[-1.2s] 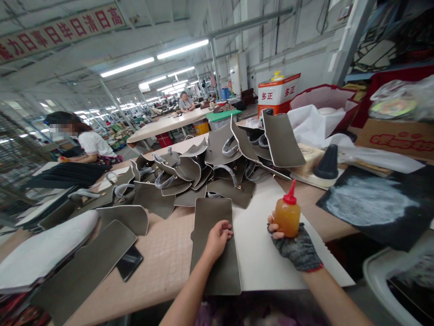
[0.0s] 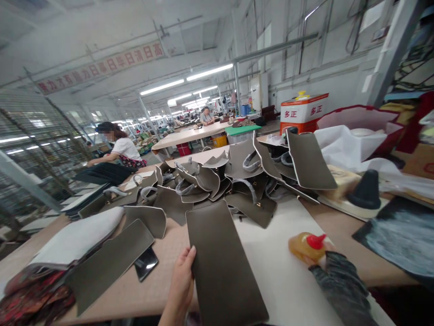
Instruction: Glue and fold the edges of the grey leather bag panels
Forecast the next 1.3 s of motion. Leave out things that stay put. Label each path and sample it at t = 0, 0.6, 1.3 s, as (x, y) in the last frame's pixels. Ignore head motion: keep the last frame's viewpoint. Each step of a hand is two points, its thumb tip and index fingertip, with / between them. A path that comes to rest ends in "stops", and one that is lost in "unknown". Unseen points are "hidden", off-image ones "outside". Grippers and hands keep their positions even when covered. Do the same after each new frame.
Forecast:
grey leather panel: (222, 261) (223, 270) (228, 275)
left hand: (199, 248)/(200, 246) (204, 265)/(201, 258) (205, 274)/(203, 260)

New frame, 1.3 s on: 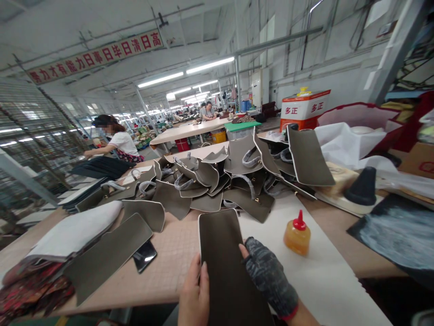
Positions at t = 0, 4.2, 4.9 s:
grey leather panel: (225, 267) hidden (120, 229)

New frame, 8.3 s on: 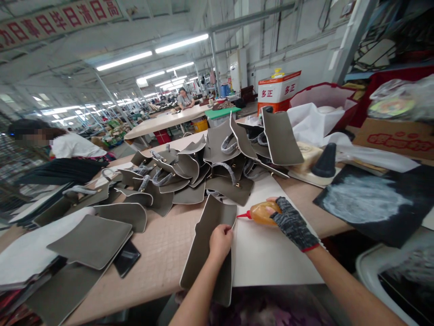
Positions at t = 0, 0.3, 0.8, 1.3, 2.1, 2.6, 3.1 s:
glue bottle with red nozzle: (263, 214) (263, 219) (266, 232) (267, 249) (271, 261) (289, 212) (281, 215)
left hand: (230, 232)/(233, 231) (231, 232)/(233, 230) (231, 232)/(233, 230) (231, 232)/(233, 230) (231, 232)/(233, 230) (233, 243)/(238, 244) (200, 243)/(197, 231)
right hand: (270, 208)/(269, 202) (271, 213)/(270, 206) (274, 225)/(272, 218) (274, 238)/(271, 231) (277, 246)/(273, 240) (297, 221)/(280, 219) (282, 224)/(289, 217)

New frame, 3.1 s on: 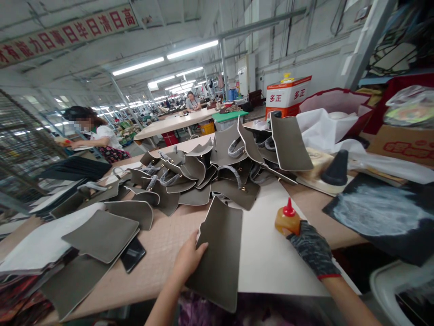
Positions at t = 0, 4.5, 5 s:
grey leather panel: (217, 252) (93, 243) (93, 243)
left hand: (205, 244)/(201, 231) (193, 238)/(192, 219) (236, 237)/(226, 233)
right hand: (288, 230)/(295, 223) (220, 246)/(224, 245) (249, 244)/(250, 244)

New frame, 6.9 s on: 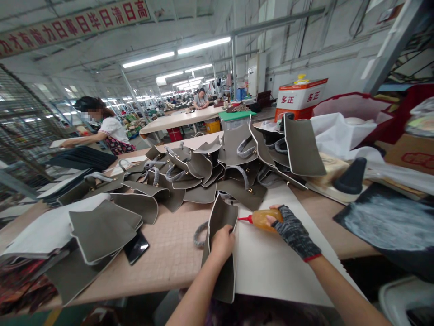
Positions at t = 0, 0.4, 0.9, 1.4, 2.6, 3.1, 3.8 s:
glue bottle with red nozzle: (266, 219) (264, 216) (267, 223) (269, 238) (270, 244) (301, 226) (302, 216)
left hand: (231, 234)/(233, 229) (233, 234)/(232, 228) (233, 234)/(232, 228) (232, 235)/(232, 228) (233, 234)/(232, 227) (232, 239)/(235, 235) (205, 245)/(202, 229)
right hand: (270, 215)/(272, 209) (269, 213)/(270, 206) (271, 218)/(271, 212) (274, 231)/(273, 225) (276, 238)/(275, 232) (311, 229)/(296, 229) (297, 227)/(301, 221)

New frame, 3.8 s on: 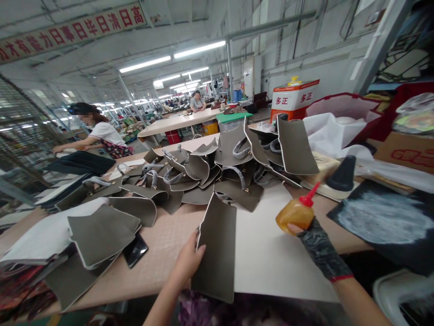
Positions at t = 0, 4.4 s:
grey leather panel with handle: (216, 247) (117, 217)
left hand: (203, 246)/(200, 230) (58, 222)/(60, 221)
right hand: (291, 225)/(295, 219) (171, 227)/(163, 224)

